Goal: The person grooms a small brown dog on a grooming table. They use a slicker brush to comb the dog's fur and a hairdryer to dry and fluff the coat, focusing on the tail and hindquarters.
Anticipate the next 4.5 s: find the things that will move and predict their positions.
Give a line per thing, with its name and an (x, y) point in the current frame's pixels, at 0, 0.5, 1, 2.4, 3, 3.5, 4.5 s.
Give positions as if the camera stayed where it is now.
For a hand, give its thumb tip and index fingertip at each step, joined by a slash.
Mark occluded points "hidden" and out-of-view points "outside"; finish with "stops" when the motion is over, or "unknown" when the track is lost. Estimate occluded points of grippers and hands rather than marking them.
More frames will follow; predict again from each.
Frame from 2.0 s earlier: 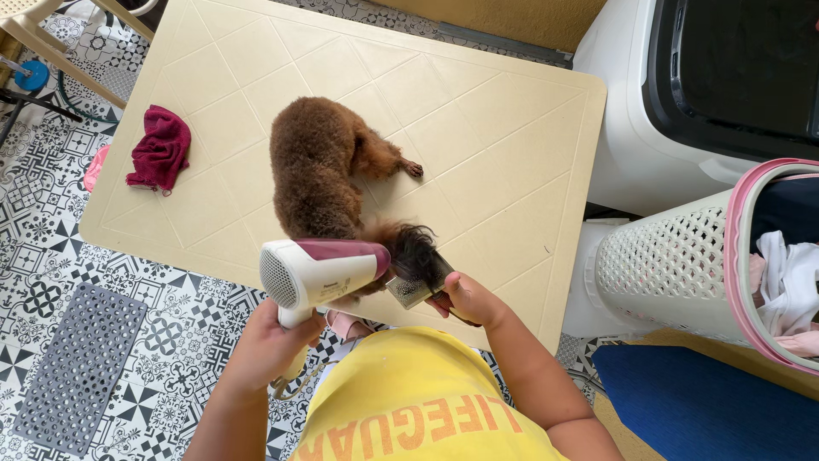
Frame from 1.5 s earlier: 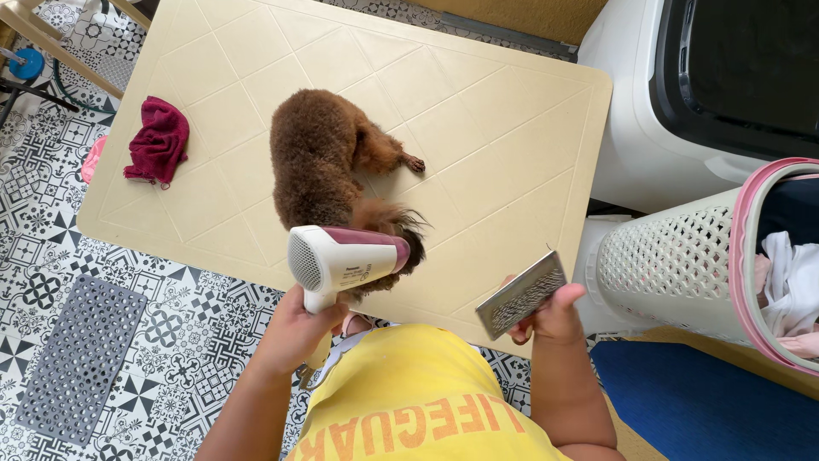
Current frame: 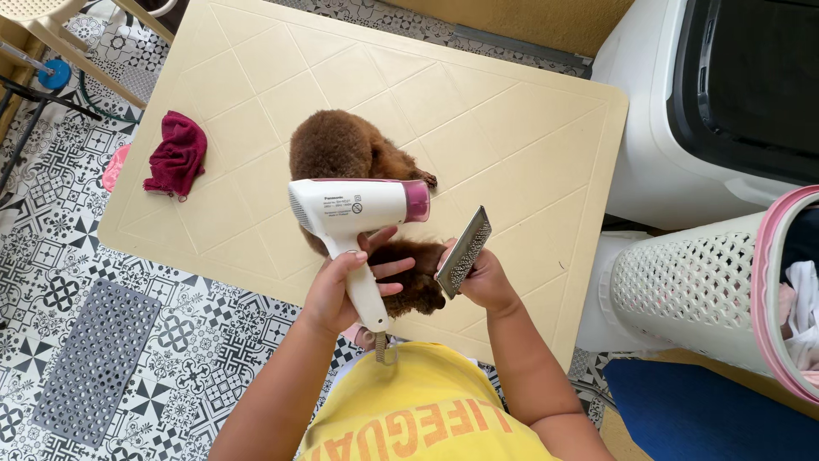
white and purple hair dryer: (352, 211) (392, 215) (382, 230) (387, 264) (398, 288) (403, 304) (409, 313)
slicker brush with red handle: (463, 252) (460, 290) (433, 257) (441, 237) (458, 248) (464, 266) (479, 286)
left hand: (363, 257)/(379, 227) (394, 260)/(401, 245) (400, 282)/(406, 258) (394, 326)/(392, 300) (401, 353)/(396, 332) (403, 370)/(403, 343) (408, 383)/(411, 345)
right hand: (439, 277)/(444, 269) (435, 306)/(440, 303) (438, 287)/(442, 257) (462, 248)/(444, 272) (504, 288)/(455, 299) (524, 315)/(463, 313) (536, 331)/(469, 324)

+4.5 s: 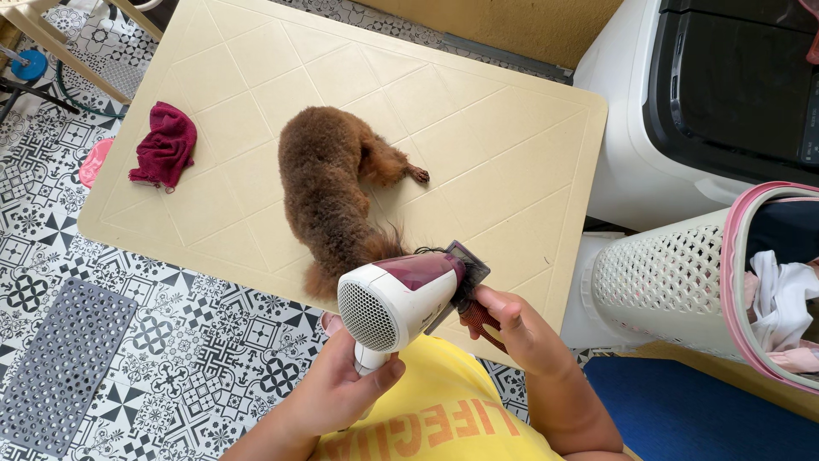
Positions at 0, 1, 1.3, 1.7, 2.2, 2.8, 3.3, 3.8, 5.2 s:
white and purple hair dryer: (397, 298) (421, 302) (341, 275) (283, 247) (308, 253) (347, 260) (344, 244) (298, 271) (388, 236)
slicker brush with red handle: (466, 270) (496, 274) (507, 248) (401, 230) (397, 241) (492, 226) (433, 264) (452, 240) (453, 251)
left hand: (396, 367)/(399, 330) (412, 369)/(418, 330) (362, 345)/(360, 325) (332, 294)/(319, 273) (342, 294)/(327, 258) (377, 303)/(371, 291) (370, 285)/(360, 274) (347, 302)/(334, 284) (406, 280)/(402, 258)
right hand: (521, 308)/(456, 311) (540, 312)/(473, 299) (509, 272)/(506, 274) (412, 247)/(405, 228) (411, 251)/(399, 234) (476, 241)/(474, 243) (450, 278)/(439, 255) (449, 264)/(450, 251) (435, 289)/(442, 276)

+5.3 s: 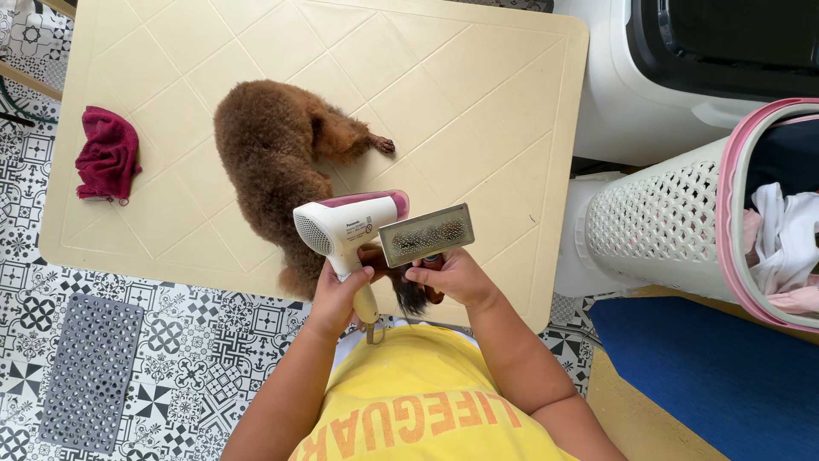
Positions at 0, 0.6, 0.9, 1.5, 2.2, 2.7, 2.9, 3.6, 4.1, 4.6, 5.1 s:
white and purple hair dryer: (346, 225) (347, 221) (303, 261) (294, 282) (322, 275) (316, 288) (312, 298) (315, 306) (324, 296) (164, 318) (449, 274)
slicker brush with red handle: (426, 236) (409, 253) (402, 260) (387, 275) (383, 281) (376, 298) (379, 300) (383, 307) (396, 301) (506, 205) (514, 198)
left hand: (369, 271)/(362, 248) (371, 275)/(368, 236) (335, 310)/(332, 299) (307, 335)/(309, 312) (320, 326)/(329, 297) (304, 345)/(322, 310) (298, 355)/(318, 318) (298, 368)/(321, 328) (305, 354)/(327, 318) (254, 364)/(244, 337) (421, 317)/(417, 296)
right hand: (415, 270)/(421, 261) (389, 236)/(375, 246) (357, 247)/(361, 235) (384, 225)/(404, 253) (398, 224)/(394, 257) (405, 255)/(396, 278) (410, 266)/(399, 287) (425, 275)/(397, 281) (431, 275)/(408, 300) (494, 230)/(492, 235) (507, 217)/(508, 205)

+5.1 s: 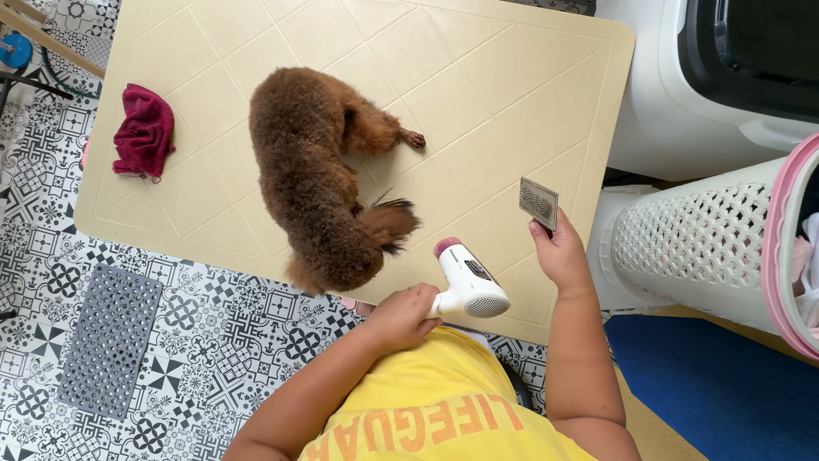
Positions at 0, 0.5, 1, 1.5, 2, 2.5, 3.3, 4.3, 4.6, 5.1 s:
white and purple hair dryer: (468, 282) (467, 253) (481, 248) stops
slicker brush with red handle: (539, 205) (489, 235) (373, 216) (374, 216) (402, 190) (418, 182) (348, 219) (410, 182) (420, 193) (444, 201)
left hand: (438, 323)/(435, 302) (433, 281)/(438, 265) (380, 231)/(354, 215) (368, 233)/(370, 209) (348, 235)/(348, 213) (337, 240)/(343, 211) (325, 238)/(328, 210) (347, 247)/(326, 208) (353, 234)/(350, 225) (362, 224)/(379, 226)
right hand: (531, 225)/(533, 212) (504, 254)/(493, 225) (401, 223)/(371, 207) (399, 218)/(383, 194) (431, 197)/(411, 173) (439, 197)/(420, 168) (375, 220)/(344, 197) (422, 206)/(409, 169) (422, 210)/(420, 174) (452, 207)/(447, 179)

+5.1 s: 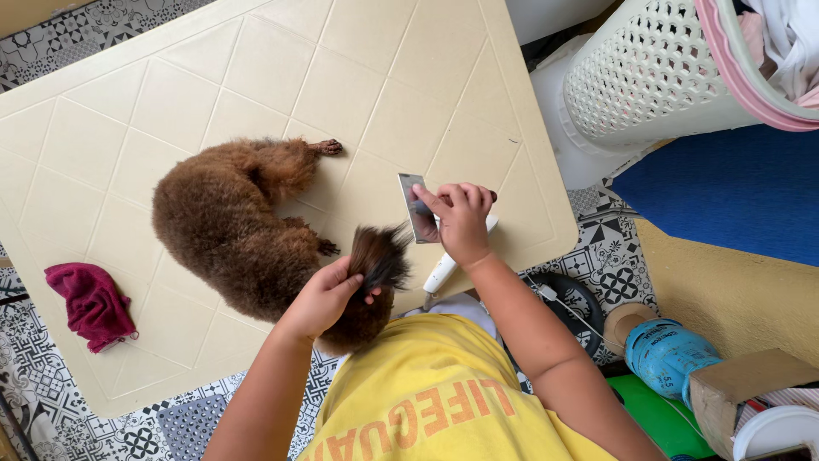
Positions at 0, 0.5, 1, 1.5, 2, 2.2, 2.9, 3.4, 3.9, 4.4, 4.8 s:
slicker brush with red handle: (418, 207) (411, 208) (362, 248) (347, 280) (356, 266) (410, 215) (378, 257) (405, 258) (396, 199) (477, 164) (355, 220)
left hand: (363, 277)/(378, 269) (359, 276)/(374, 266) (355, 278)/(367, 255) (361, 277)/(371, 264) (351, 299)/(373, 270) (349, 297)/(368, 266) (355, 291)/(373, 269) (383, 234)/(397, 211) (391, 269)/(382, 243) (371, 256)/(375, 231) (407, 262)/(404, 231)
right hand: (429, 206)/(408, 187) (412, 217)/(400, 193) (386, 236)/(355, 229) (376, 254)/(345, 251) (370, 256)/(352, 242) (418, 219)/(406, 195) (380, 244)/(368, 231) (396, 265)/(393, 242) (383, 224)/(394, 239) (481, 198)/(464, 172) (384, 218)/(355, 230)

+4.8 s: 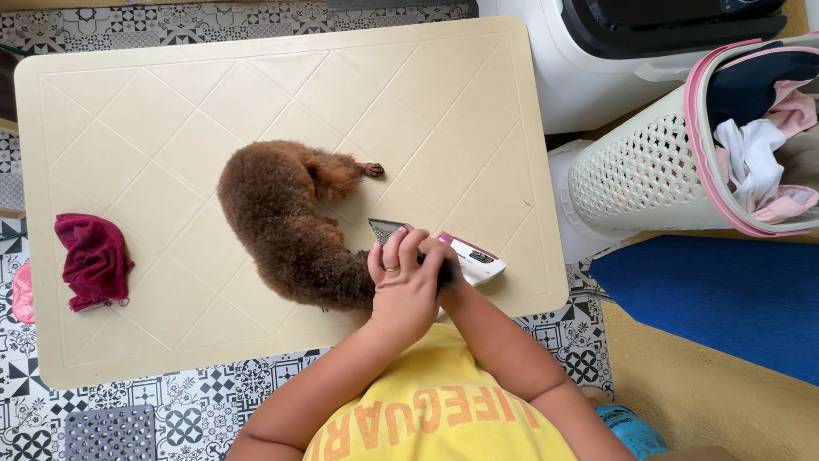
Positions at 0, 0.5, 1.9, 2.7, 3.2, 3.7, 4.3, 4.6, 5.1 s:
white and purple hair dryer: (475, 261) (475, 261) (475, 261) (475, 261) (462, 226) (515, 174) (489, 60) (482, 17) (471, 4)
slicker brush with red handle: (388, 232) (502, 189) (515, 187) (495, 178) (495, 178) (495, 178) (495, 178) (495, 178) hidden
left hand: (430, 278)/(436, 248) (398, 277)/(397, 261) (399, 307)/(407, 290) (374, 294)/(372, 306) (378, 296)/(381, 307) (378, 306)/(372, 311) (386, 308)/(374, 322) stops
right hand: (408, 239)/(382, 242) (517, 197)/(478, 214) (514, 209)/(525, 191) (496, 283)/(496, 278) (447, 284)/(477, 278) (523, 255)/(544, 246) (518, 215)/(520, 203) (524, 207)/(522, 201) (514, 194)/(516, 188)

